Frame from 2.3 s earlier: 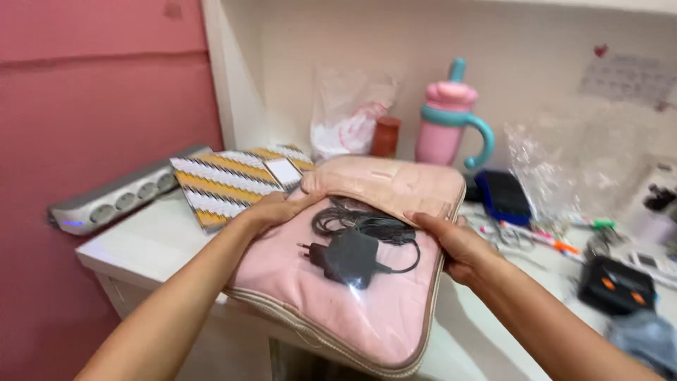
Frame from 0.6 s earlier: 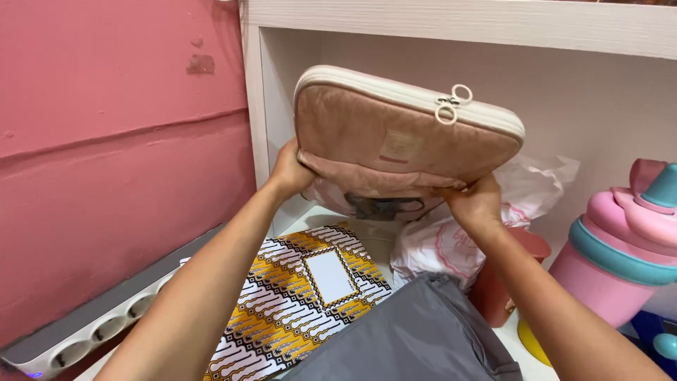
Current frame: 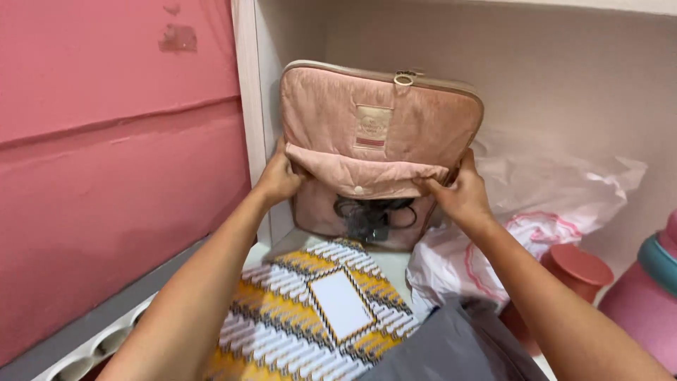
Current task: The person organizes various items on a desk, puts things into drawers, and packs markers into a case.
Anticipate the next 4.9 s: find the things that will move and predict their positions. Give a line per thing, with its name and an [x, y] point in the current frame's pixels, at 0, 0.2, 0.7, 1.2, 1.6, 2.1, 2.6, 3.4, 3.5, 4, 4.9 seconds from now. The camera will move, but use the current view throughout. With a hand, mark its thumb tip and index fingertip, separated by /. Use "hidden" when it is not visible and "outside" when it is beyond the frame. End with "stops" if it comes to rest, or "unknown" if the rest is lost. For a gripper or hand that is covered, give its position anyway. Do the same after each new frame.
pink laptop sleeve with charger pocket: [376, 164] [378, 162] [371, 164] [379, 154] [369, 143] stops
left hand: [312, 172]/[299, 135] [317, 168]/[292, 129] [309, 159]/[294, 126] [305, 211]/[305, 194] [277, 257]/[275, 241] [226, 340]/[227, 320] outside outside outside outside outside
right hand: [420, 179]/[452, 151] [420, 170]/[447, 158] [412, 170]/[438, 148] [415, 178]/[445, 157] [348, 253]/[358, 218] [259, 370]/[262, 329] outside outside outside outside outside

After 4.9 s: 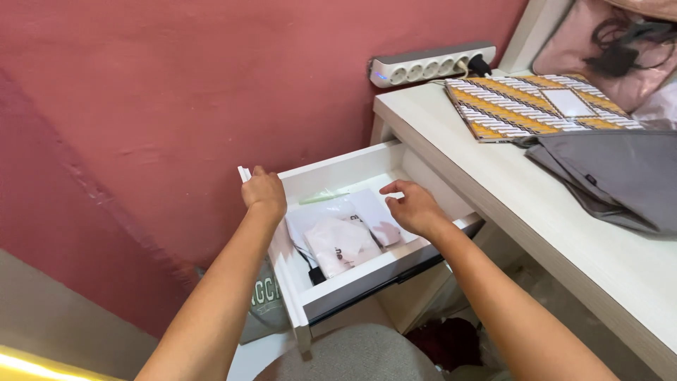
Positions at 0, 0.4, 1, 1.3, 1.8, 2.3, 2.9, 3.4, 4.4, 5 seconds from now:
yellow and white batik patterned book: [534, 108] [534, 108] [534, 108] [491, 111] [489, 109] [431, 97] [306, 145] [311, 187] [347, 208] [322, 214]
gray fabric pouch: [613, 178] [613, 178] [613, 178] [613, 178] [613, 178] [613, 178] [613, 178] [613, 178] [613, 178] [627, 183]
white desk drawer: [349, 231] [328, 202] stops
left hand: [274, 198]/[267, 183] [329, 168]/[314, 151] [428, 121]/[403, 114] [437, 101]/[407, 96] [437, 97]/[434, 94] [364, 83]/[364, 83] [212, 114]/[237, 116] [243, 177]/[255, 175] [315, 191]/[288, 179] [557, 159]/[508, 147]
right hand: [388, 200]/[384, 194] [429, 158]/[423, 150] [455, 144]/[460, 126] [463, 128]/[478, 116] [483, 117]/[500, 110] [509, 124]/[526, 115] [399, 144]/[391, 144] [392, 183]/[389, 179] [386, 174]/[384, 178] outside

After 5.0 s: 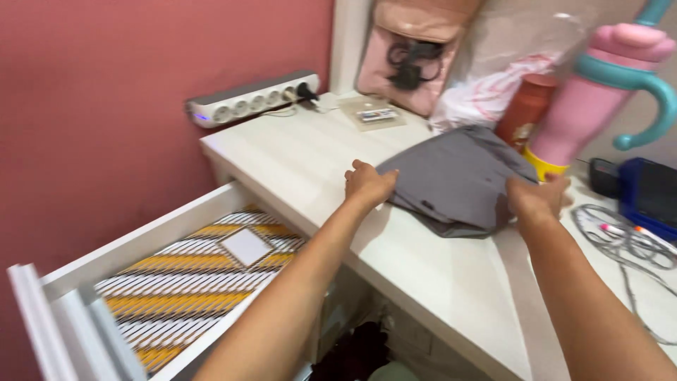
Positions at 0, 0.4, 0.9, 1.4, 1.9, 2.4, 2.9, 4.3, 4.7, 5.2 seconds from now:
gray fabric pouch: [457, 180] [457, 169] [337, 147] [330, 157] stops
green plaid notebook: hidden [484, 191] [484, 191] [477, 169] [502, 172] [499, 190] [480, 193] [178, 275] [185, 286] [197, 271]
left hand: [396, 174]/[357, 168] [407, 142]/[385, 141] [272, 125]/[250, 119] [411, 153]/[408, 121] [485, 196]/[450, 161] [472, 200]/[425, 174] [441, 167]/[425, 150] [139, 279]/[116, 282] [168, 296]/[133, 296] [219, 199]/[191, 177]
right hand: [512, 179]/[552, 168] [517, 164]/[531, 161] [453, 160]/[455, 150] [484, 183]/[490, 178] [511, 184]/[512, 183] [510, 191]/[513, 185] [536, 173]/[510, 171] [241, 230]/[240, 233] [228, 231]/[230, 227] [302, 167]/[300, 157]

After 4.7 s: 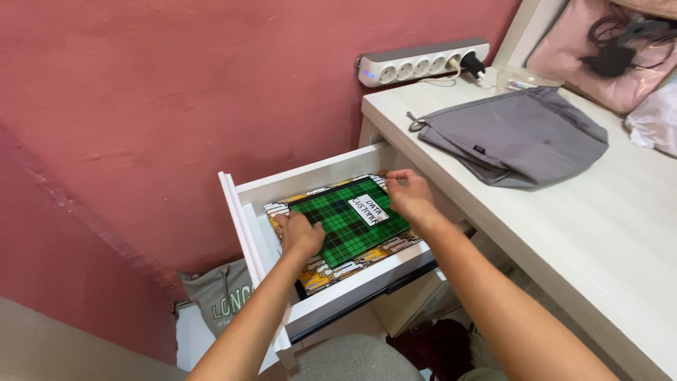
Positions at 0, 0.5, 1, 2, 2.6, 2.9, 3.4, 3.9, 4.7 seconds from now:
gray fabric pouch: [516, 138] [516, 138] [510, 129] [485, 74] [327, 165] [354, 200] [352, 199] [354, 196] [401, 188]
white desk drawer: [333, 238] [333, 238] [333, 238] [333, 238] [333, 238] [333, 238] [333, 238] [333, 238] [377, 204]
green plaid notebook: [347, 220] [376, 209] [376, 209] [376, 209] [376, 209] hidden hidden hidden hidden
left hand: [320, 225]/[293, 216] [400, 149]/[380, 123] [468, 130]/[413, 86] [413, 72]/[420, 63] [262, 156]/[225, 158] [305, 190]/[262, 184] [316, 208]/[276, 172] [292, 192]/[267, 148] [310, 181]/[325, 191]
right hand: [388, 184]/[388, 180] [497, 135]/[499, 124] [560, 143]/[597, 136] [562, 109]/[540, 105] [386, 141]/[398, 142] [398, 182]/[419, 170] [411, 213]/[407, 189] [389, 218]/[400, 221] [336, 257]/[321, 221]

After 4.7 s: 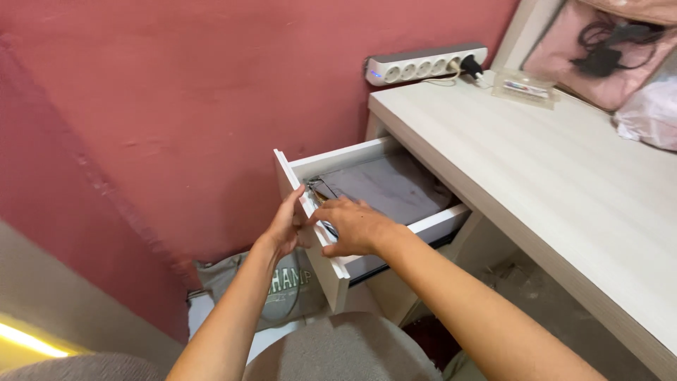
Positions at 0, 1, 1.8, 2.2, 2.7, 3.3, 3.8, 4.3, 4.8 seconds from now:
white desk drawer: [365, 206] [443, 196] stops
clear plastic marker case: [526, 89] [526, 89] [526, 89] [525, 98] [538, 115] [676, 172] outside outside outside
left hand: [302, 184]/[316, 195] [439, 156]/[396, 152] [515, 105]/[492, 89] [514, 95]/[487, 93] [522, 117]/[497, 113] [636, 163]/[634, 148] outside outside outside
right hand: [326, 255]/[312, 221] [526, 203]/[546, 184] [558, 125]/[578, 115] [558, 110]/[562, 106] [573, 136]/[576, 132] outside outside outside outside

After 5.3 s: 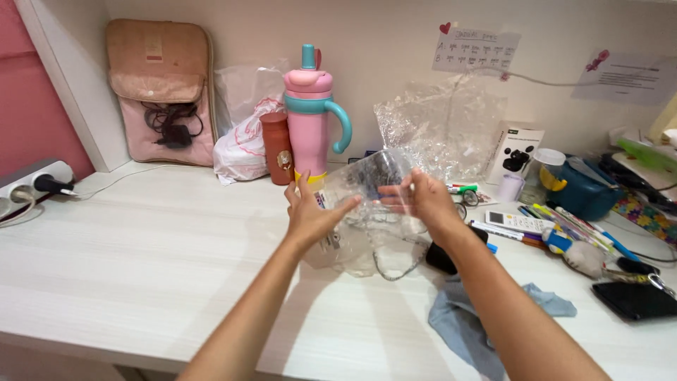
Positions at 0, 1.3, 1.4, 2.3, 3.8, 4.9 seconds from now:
clear plastic marker case: [349, 217] [343, 213] [344, 214] [367, 214] [378, 221] [383, 215]
orange-capped marker: hidden [420, 227] [419, 227] [374, 145] [346, 216] [351, 220]
left hand: [356, 201]/[306, 169] [315, 173]/[318, 186] [317, 174]/[320, 187] [332, 170]/[343, 182] [343, 172]/[357, 179] [345, 173]/[359, 181]
right hand: [416, 169]/[403, 187] [427, 240]/[429, 232] [428, 239]/[431, 232] [387, 128]/[383, 137] [357, 180]/[351, 177] [348, 181]/[363, 186]

